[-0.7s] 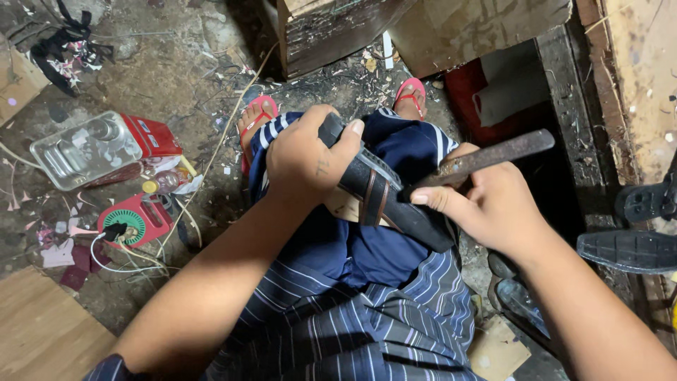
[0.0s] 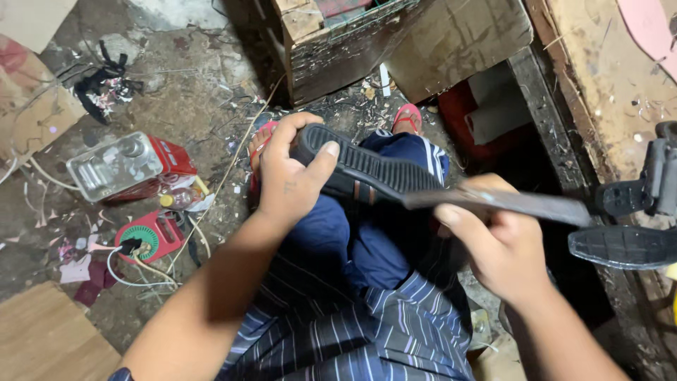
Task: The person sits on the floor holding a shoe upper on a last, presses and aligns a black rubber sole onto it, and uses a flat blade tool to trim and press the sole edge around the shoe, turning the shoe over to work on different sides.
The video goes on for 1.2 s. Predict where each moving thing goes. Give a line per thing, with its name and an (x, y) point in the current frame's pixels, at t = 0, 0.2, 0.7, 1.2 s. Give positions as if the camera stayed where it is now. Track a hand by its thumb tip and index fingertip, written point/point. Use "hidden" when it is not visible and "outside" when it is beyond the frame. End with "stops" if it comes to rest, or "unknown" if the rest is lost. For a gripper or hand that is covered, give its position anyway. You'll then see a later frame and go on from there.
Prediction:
black shoe on a wooden last: (365, 175) (354, 191) (346, 228) (334, 214)
flat metal cobbler's tool with wooden handle: (492, 202) (496, 223) (414, 162) (356, 157)
left hand: (333, 147)/(321, 127) (321, 143)/(319, 139) (352, 166)/(333, 163) (337, 126)/(326, 150)
right hand: (438, 212)/(441, 203) (449, 232)/(447, 214) (376, 198)/(382, 198) (341, 195)/(359, 157)

